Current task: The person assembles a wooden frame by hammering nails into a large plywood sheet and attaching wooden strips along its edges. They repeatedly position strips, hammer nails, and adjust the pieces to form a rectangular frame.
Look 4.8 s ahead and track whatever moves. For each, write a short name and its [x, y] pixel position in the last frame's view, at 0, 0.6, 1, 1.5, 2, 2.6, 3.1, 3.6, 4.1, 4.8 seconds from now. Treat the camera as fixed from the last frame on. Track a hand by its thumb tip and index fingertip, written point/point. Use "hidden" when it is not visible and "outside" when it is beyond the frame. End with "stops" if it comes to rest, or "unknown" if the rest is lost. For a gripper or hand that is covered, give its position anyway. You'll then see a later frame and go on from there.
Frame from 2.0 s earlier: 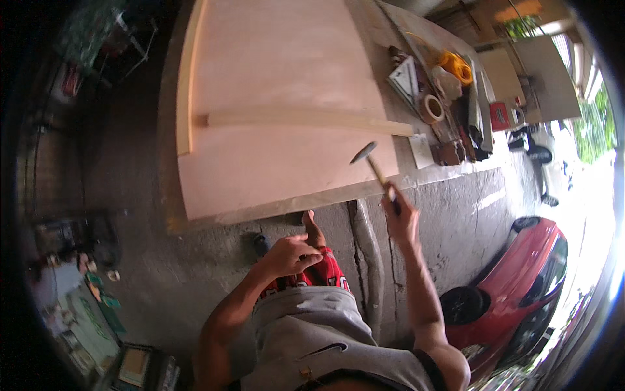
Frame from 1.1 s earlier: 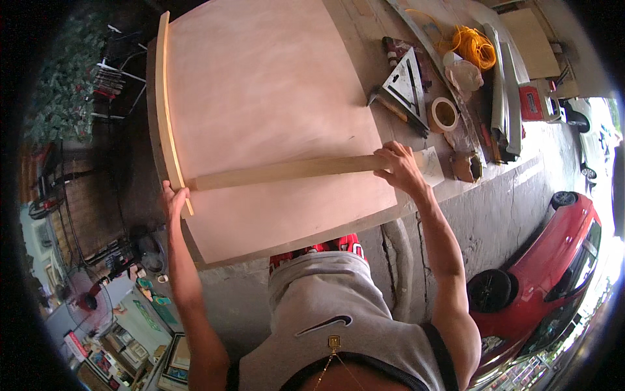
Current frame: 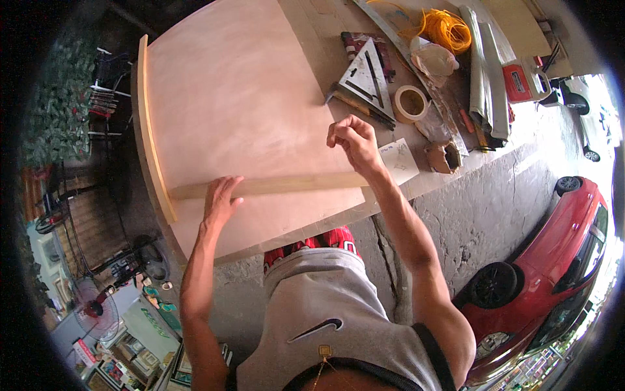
shorter wooden strip: [278, 185] [274, 202] [280, 204] [229, 141] [284, 129] [349, 57] [354, 72] stops
longer wooden strip: [146, 132] [146, 132] [146, 132] [146, 132] [146, 132] [151, 131] [148, 137] [128, 164] [150, 188] [169, 246]
large plywood sheet: [244, 122] [244, 122] [244, 122] [244, 122] [244, 122] [244, 122] [241, 133] [229, 147] [249, 140] [238, 191]
left hand: [239, 200]/[239, 180] [243, 224]/[241, 205] [235, 245]/[228, 229] [228, 208]/[218, 202] [270, 151]/[269, 145] [177, 176]/[159, 172] [165, 184]/[164, 179] [155, 206]/[151, 196] [184, 212]/[182, 206] [177, 250]/[185, 248]
right hand: [335, 128]/[336, 134] [386, 157]/[375, 149] [388, 165]/[382, 162] [340, 182]/[340, 179] [297, 170]/[298, 171] [377, 125]/[381, 124] [365, 176]/[369, 177] [363, 182]/[367, 182] [276, 267]/[275, 265] [257, 284]/[256, 282]

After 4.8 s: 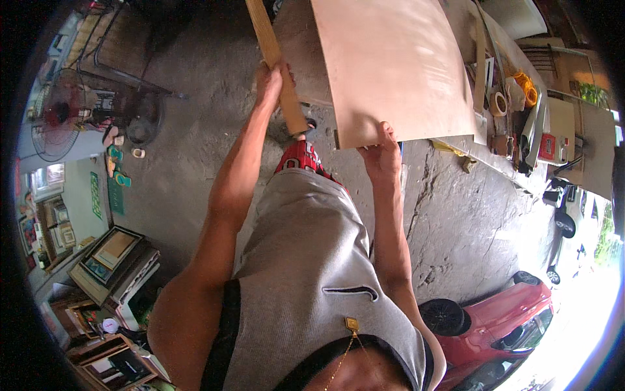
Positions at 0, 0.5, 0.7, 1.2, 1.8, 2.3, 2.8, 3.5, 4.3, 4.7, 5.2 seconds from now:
longer wooden strip: [270, 51] [331, 131] [330, 134] hidden hidden hidden hidden hidden hidden [355, 101] [344, 108]
large plywood sheet: [395, 59] [388, 65] [387, 70] [377, 37] [369, 39] [370, 57] [339, 60] [326, 38] [338, 39] [339, 40] [340, 58]
left hand: [283, 57]/[286, 65] [321, 71]/[329, 79] [323, 81]/[327, 88] [300, 49]/[293, 64] outside outside outside [170, 6]/[178, 6] [166, 57]/[173, 55] [167, 54]/[175, 51] [166, 63]/[176, 62]
right hand: [383, 125]/[380, 124] [375, 138]/[371, 138] [372, 144]/[366, 144] [367, 152]/[362, 149] [357, 181]/[356, 179] [347, 179]/[346, 179] [328, 163]/[326, 164] [418, 113]/[414, 115] [454, 131]/[453, 128] [447, 127]/[447, 125] [445, 151]/[444, 150]

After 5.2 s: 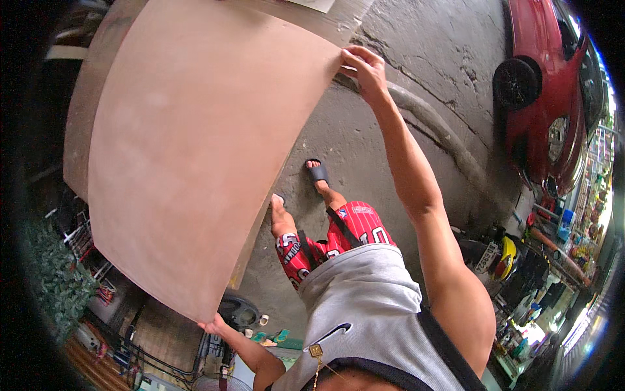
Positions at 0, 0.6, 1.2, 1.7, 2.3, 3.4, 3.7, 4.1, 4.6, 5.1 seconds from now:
longer wooden strip: [256, 169] [264, 179] [266, 174] [266, 167] [258, 194] [228, 203] [220, 205] [215, 170] [214, 168] hidden
large plywood sheet: [195, 137] [185, 145] [187, 142] [182, 138] [186, 141] [217, 142] [198, 122] [175, 109] [172, 110] [187, 121]
left hand: [195, 323]/[193, 312] [188, 322]/[189, 314] [193, 323]/[192, 318] [190, 324]/[188, 320] [193, 327]/[193, 319] [201, 291]/[187, 294] [199, 280]/[187, 279] [195, 265]/[186, 261] [197, 269]/[184, 259] [292, 262]/[292, 256]
right hand: [346, 52]/[342, 51] [339, 71]/[336, 66] [337, 64]/[337, 62] [346, 54]/[347, 53] [349, 51]/[348, 51] [331, 42]/[325, 37] [332, 25]/[329, 17] [330, 13]/[333, 6] [330, 13]/[330, 7] [340, 43]/[332, 39]

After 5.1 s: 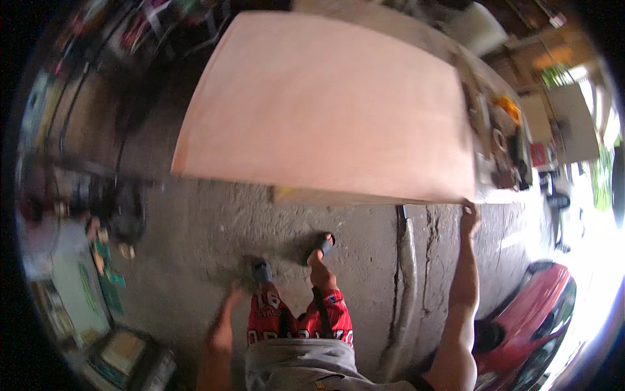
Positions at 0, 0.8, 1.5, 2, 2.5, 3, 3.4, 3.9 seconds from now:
shorter wooden strip: [475, 103] [475, 103] [475, 103] [475, 103] [475, 103] [475, 103] [481, 107] [494, 77]
left hand: [239, 273]/[239, 269] [377, 159]/[375, 131] [377, 175]/[373, 142] [377, 175]/[375, 142] [378, 176]/[375, 142] [378, 178]/[378, 143] [384, 179]/[383, 145] [400, 170]/[391, 142]
right hand: [462, 209]/[463, 203] [475, 181]/[474, 181] [473, 185]/[476, 186] [475, 186]/[477, 187] [475, 187]/[477, 187] [474, 186]/[475, 186] [491, 140]/[500, 143] [490, 135]/[489, 138]

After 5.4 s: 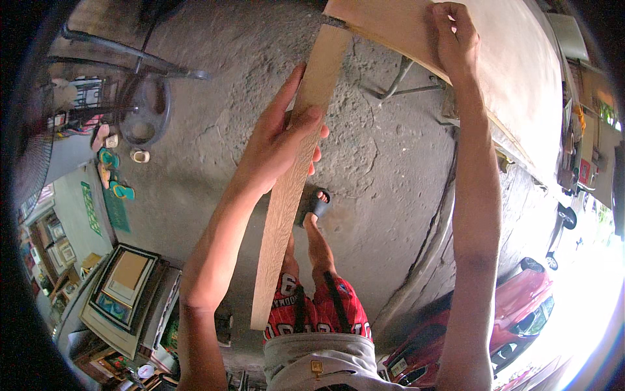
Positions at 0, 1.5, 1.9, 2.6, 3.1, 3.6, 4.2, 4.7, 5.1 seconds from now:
shorter wooden strip: [295, 161] [280, 168] stops
left hand: [322, 115]/[301, 68] [312, 97]/[291, 59] [317, 100]/[299, 63] [314, 100]/[298, 62] unknown

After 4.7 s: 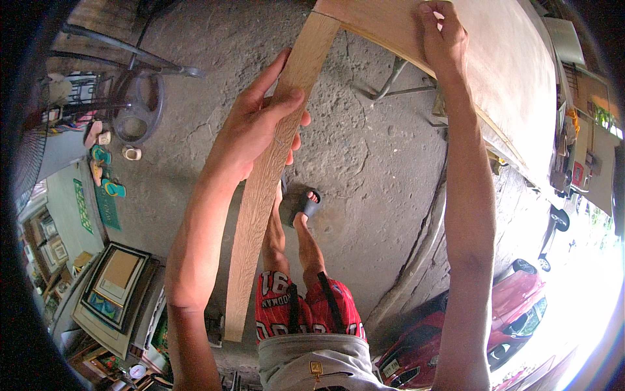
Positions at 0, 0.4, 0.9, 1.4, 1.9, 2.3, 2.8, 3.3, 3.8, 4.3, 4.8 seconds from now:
shorter wooden strip: [267, 166] [267, 165] [269, 164] [268, 163] [232, 218] [208, 263] [196, 137] [544, 77] [504, 113] [495, 107] [496, 108]
right hand: [426, 8]/[426, 10] [426, 9]/[426, 12] [423, 11]/[427, 11] [421, 11]/[423, 14] [407, 17]/[414, 8] [405, 11]/[414, 11] [386, 11]/[396, 10] [458, 103]/[457, 97] [538, 151]/[540, 154] [517, 121]/[522, 121] [519, 120]/[521, 121]

